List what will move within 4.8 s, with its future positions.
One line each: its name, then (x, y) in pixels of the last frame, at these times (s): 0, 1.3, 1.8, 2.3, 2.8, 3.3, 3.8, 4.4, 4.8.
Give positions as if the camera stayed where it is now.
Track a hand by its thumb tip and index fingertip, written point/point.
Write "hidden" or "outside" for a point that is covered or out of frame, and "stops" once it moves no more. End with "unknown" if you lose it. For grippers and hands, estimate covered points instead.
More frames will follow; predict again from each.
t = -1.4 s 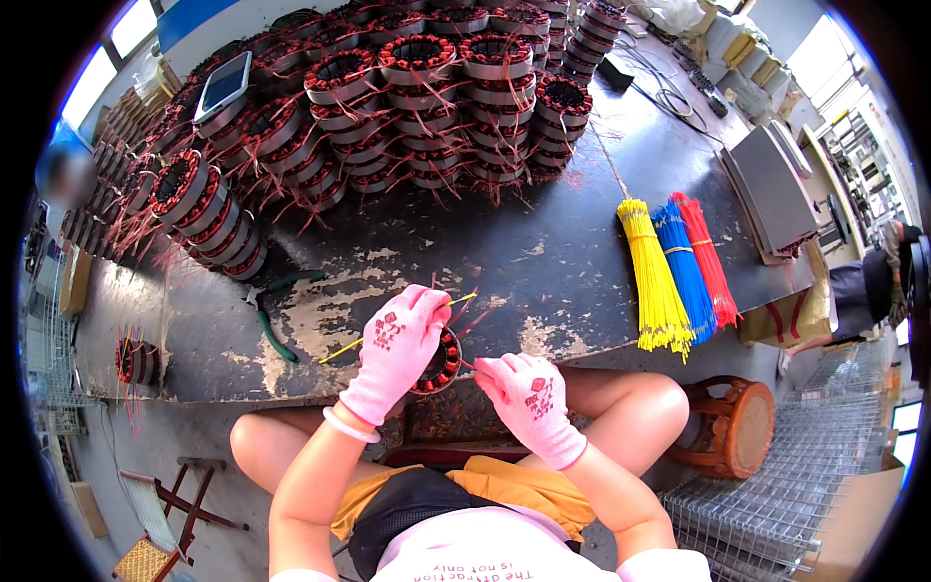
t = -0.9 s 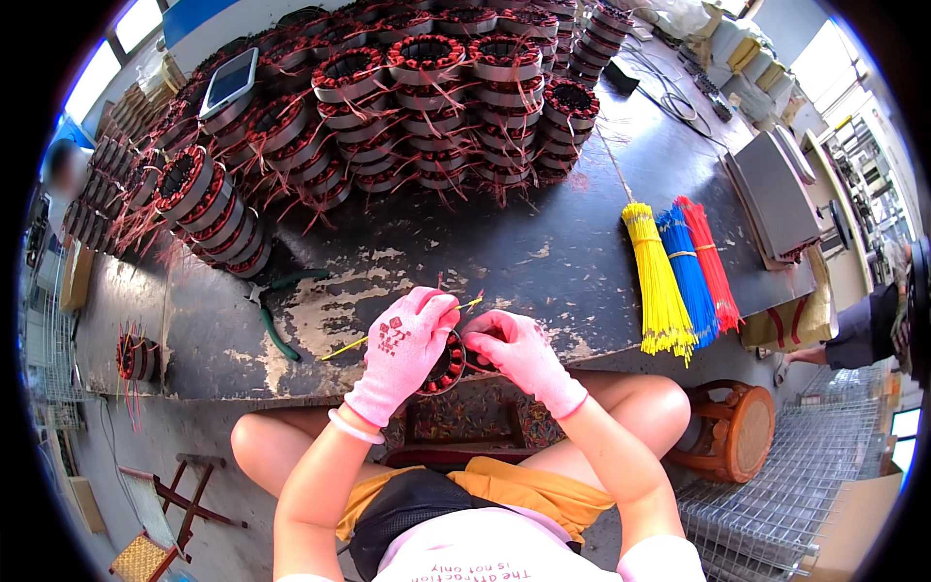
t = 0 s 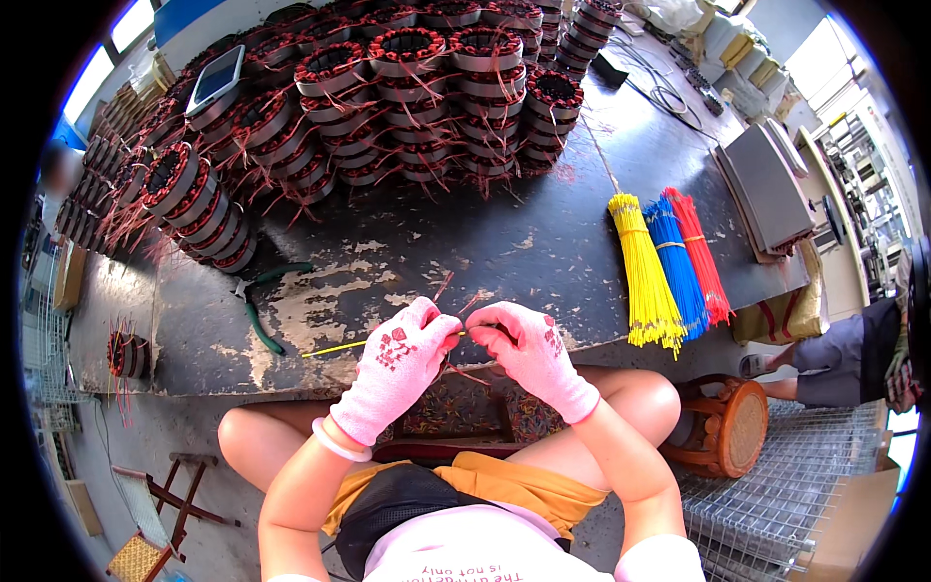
yellow lead wire: (386, 342) (397, 343) (396, 345) (397, 345) (399, 342) (397, 344) (397, 344) (405, 350) (398, 347)
left hand: (449, 344)/(455, 327) (466, 350)/(465, 337) (459, 350)/(463, 337) (463, 350)/(463, 339) (465, 350)/(465, 335) (461, 352)/(464, 338) (464, 353)/(465, 340) (466, 364)/(470, 351) (459, 357)/(464, 343)
right hand: (478, 333)/(472, 319) (490, 350)/(478, 322) (481, 345)/(477, 347) (471, 358)/(476, 334) (476, 324)/(479, 343) (480, 349)/(476, 357) (480, 336)/(484, 347) (514, 369)/(514, 379) (477, 362)/(487, 348)

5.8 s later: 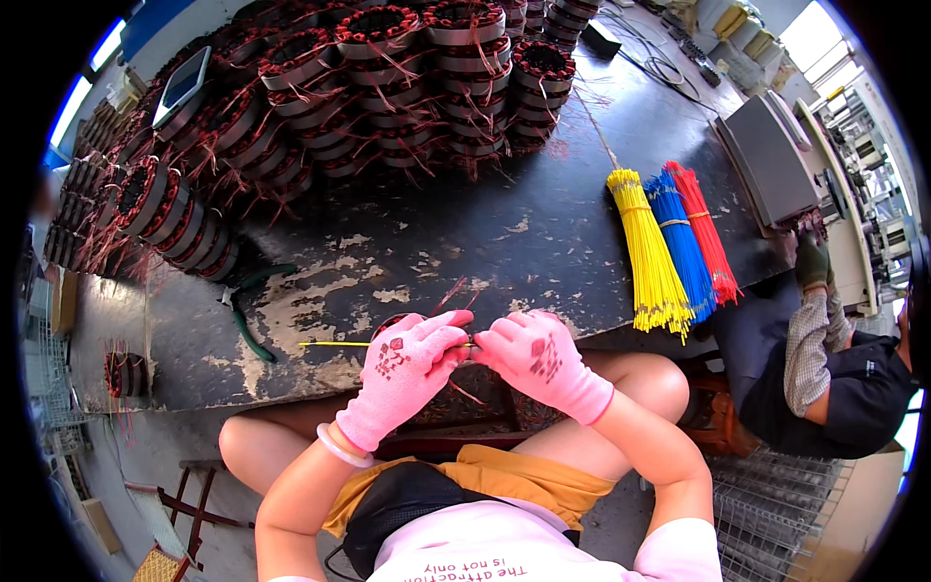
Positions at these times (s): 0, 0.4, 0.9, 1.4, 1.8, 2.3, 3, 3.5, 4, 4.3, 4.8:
blue lead wire: hidden hidden hidden hidden hidden (745, 322) (388, 335) (383, 343) (375, 350) (388, 348) (386, 351)
left hand: (454, 355)/(459, 340) (456, 354)/(458, 341) (424, 340)/(428, 317) (419, 332)/(423, 308) (416, 326)/(421, 306) (432, 327)/(434, 301) (413, 328)/(431, 295) (446, 339)/(447, 325) (454, 352)/(452, 334) (460, 353)/(461, 339) (457, 351)/(461, 337)
right hand: (473, 354)/(476, 344) (488, 354)/(492, 332) (485, 359)/(459, 342) (641, 300)/(651, 305) (691, 298)/(697, 300) (743, 346)/(745, 353) (447, 328)/(443, 324) (480, 343)/(480, 333) (476, 336)/(472, 325) (482, 341)/(483, 318) (482, 349)/(476, 355)

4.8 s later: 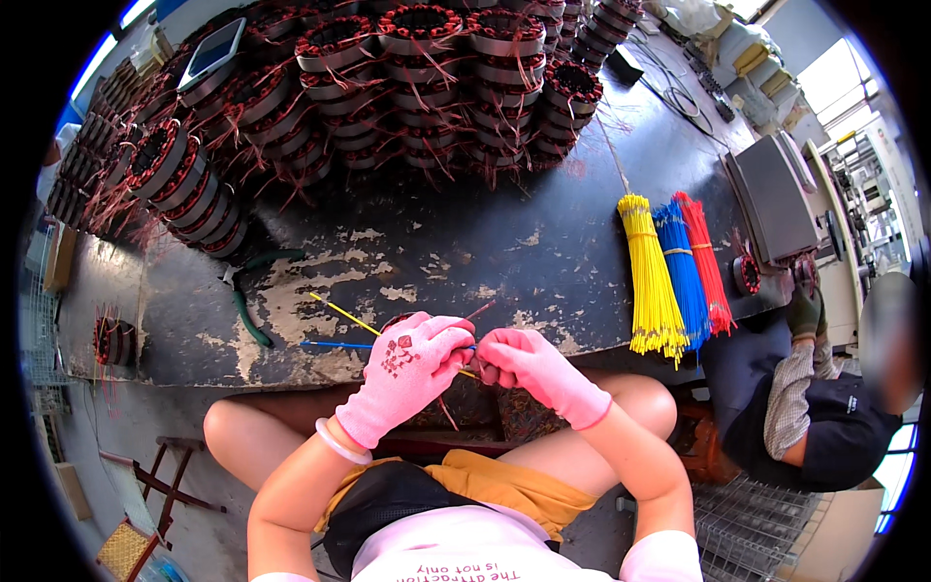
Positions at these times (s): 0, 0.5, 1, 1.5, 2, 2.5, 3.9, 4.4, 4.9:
blue lead wire: (390, 346) (389, 345) (394, 347) (394, 346) (392, 347) (386, 343) (385, 349) (415, 335) (393, 336)
left hand: (460, 354)/(466, 340) (461, 355)/(467, 343) (457, 355)/(465, 342) (459, 355)/(466, 343) (459, 357)/(466, 345) (448, 354)/(455, 344) (451, 357)/(459, 341) (413, 342)/(427, 327) (396, 337)/(409, 324)
right hand: (485, 354)/(478, 360) (482, 349)/(489, 350) (490, 356)/(487, 357) (485, 350)/(497, 338) (483, 356)/(489, 349) (488, 360)/(488, 336) (479, 361)/(474, 339) (467, 350)/(451, 341) (731, 316)/(734, 321)

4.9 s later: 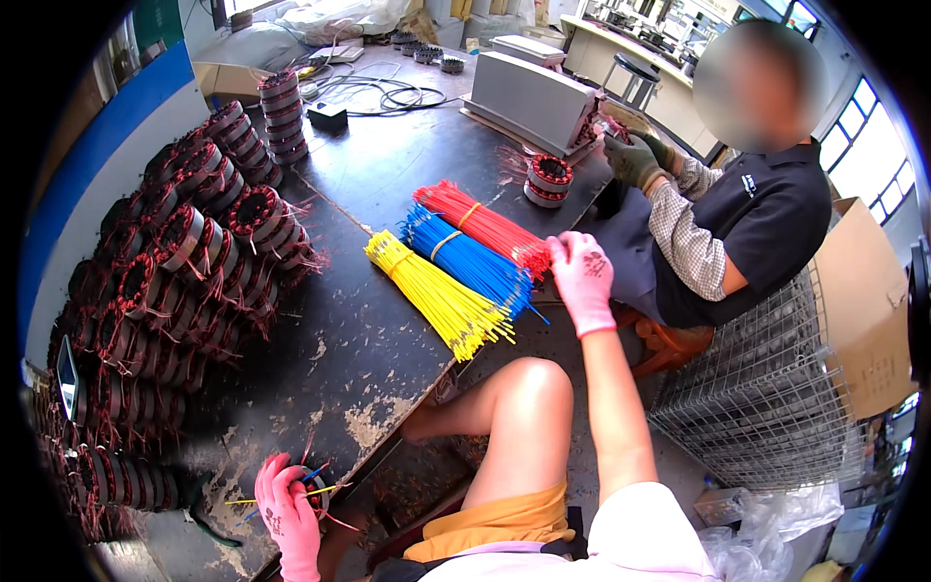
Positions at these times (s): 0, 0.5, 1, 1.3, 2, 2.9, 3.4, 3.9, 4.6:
blue lead wire: (288, 492) (289, 492) (269, 495) stops
red lead wire: hidden (541, 239) (256, 506) (283, 495) (280, 511) (293, 504) stops
left hand: (294, 489)/(294, 475) (289, 490)/(281, 472) (290, 494)/(284, 477) (293, 470)/(278, 449) (317, 474)/(309, 463) (333, 470)/(324, 464) stops
right hand: (541, 242)/(551, 241) (577, 260)/(582, 263) (338, 458)/(338, 439) (314, 455)/(319, 455) (324, 460)/(319, 453) (343, 460)/(327, 448) (336, 459)/(346, 457) (347, 461)/(354, 465) (338, 462)/(326, 445)

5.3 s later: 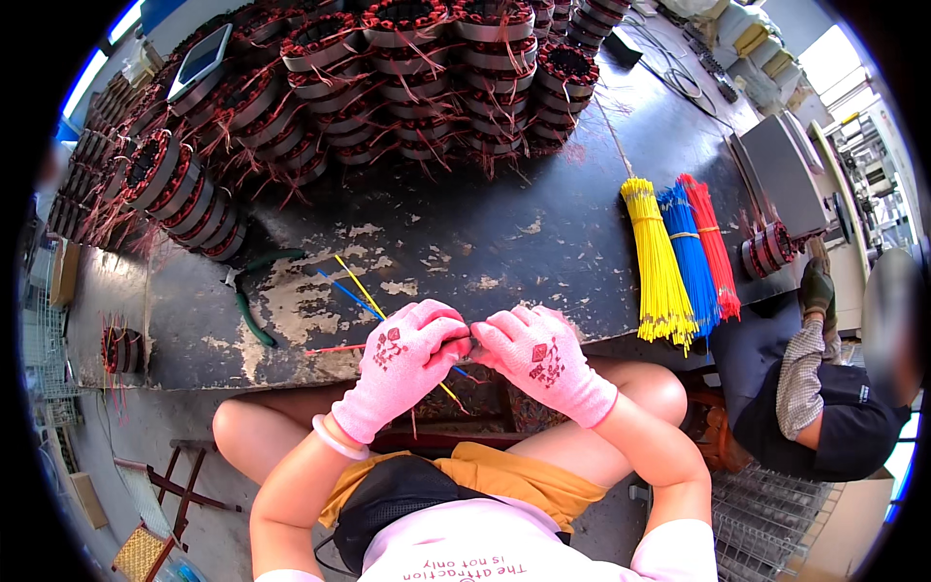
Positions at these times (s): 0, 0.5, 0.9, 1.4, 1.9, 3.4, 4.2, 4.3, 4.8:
copper-wound motor stator: hidden hidden hidden hidden (414, 351) (399, 291) (391, 285) stops
yellow lead wire: (399, 332) (399, 332) (399, 332) (399, 332) (400, 336) (380, 278) (378, 271) (375, 275) (367, 285)
blue lead wire: (396, 327) (396, 327) (396, 327) (396, 327) (386, 333) (358, 280) (366, 265) (366, 269) (363, 276)
red lead wire: (387, 345) (386, 344) (386, 344) (386, 344) (386, 354) (373, 289) (374, 283) (372, 280) (367, 298)
green-handled wire cutters: (250, 282) (250, 282) (250, 282) (250, 282) (250, 282) (524, 299) (485, 301) stops
left hand: (454, 346)/(459, 336) (455, 346)/(460, 336) (454, 347)/(459, 337) (458, 344)/(459, 336) (404, 401)/(432, 311) (408, 335)/(408, 247) (389, 327)/(401, 241) (392, 329)/(395, 239) (376, 335)/(386, 243)
right hand: (477, 348)/(490, 339) (478, 349)/(481, 329) (490, 346)/(487, 327) (485, 350)/(480, 326) (494, 349)/(460, 328) (527, 319)/(504, 313) (487, 303)/(474, 321) (491, 301)/(475, 318) (492, 311)/(478, 327)

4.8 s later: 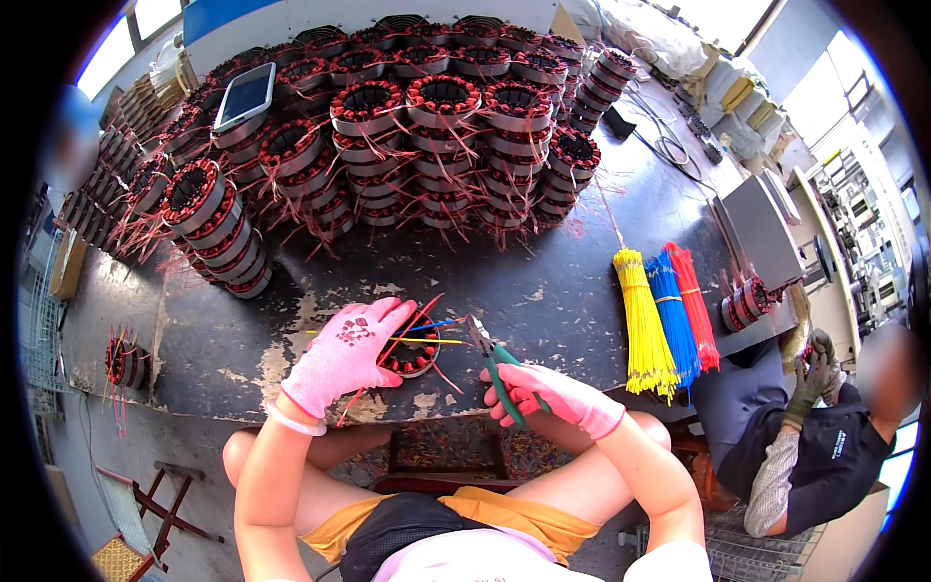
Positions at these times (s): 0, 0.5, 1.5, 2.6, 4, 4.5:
copper-wound motor stator: (407, 345) (406, 340) (405, 342) (405, 340) (239, 384) (152, 394)
yellow lead wire: (390, 339) (389, 330) (395, 341) (398, 343) (232, 383) (152, 398)
blue lead wire: (396, 332) (394, 327) (398, 329) (395, 329) (228, 378) (149, 384)
red lead wire: (388, 351) (384, 347) (383, 357) (397, 370) (225, 396) (153, 425)
green-handled wire cutters: (498, 362) (496, 356) (493, 356) (500, 371) (299, 324) (299, 324)
left hand: (394, 384)/(409, 302) (389, 375)/(415, 298) (407, 381)/(394, 298) (427, 372)/(376, 308) (258, 408)/(210, 355) (179, 419)/(130, 371)
right hand: (502, 368)/(486, 381) (498, 364)/(489, 376) (497, 356)/(481, 376) (507, 367)/(487, 390) (408, 423)/(386, 378) (452, 322)/(445, 288)

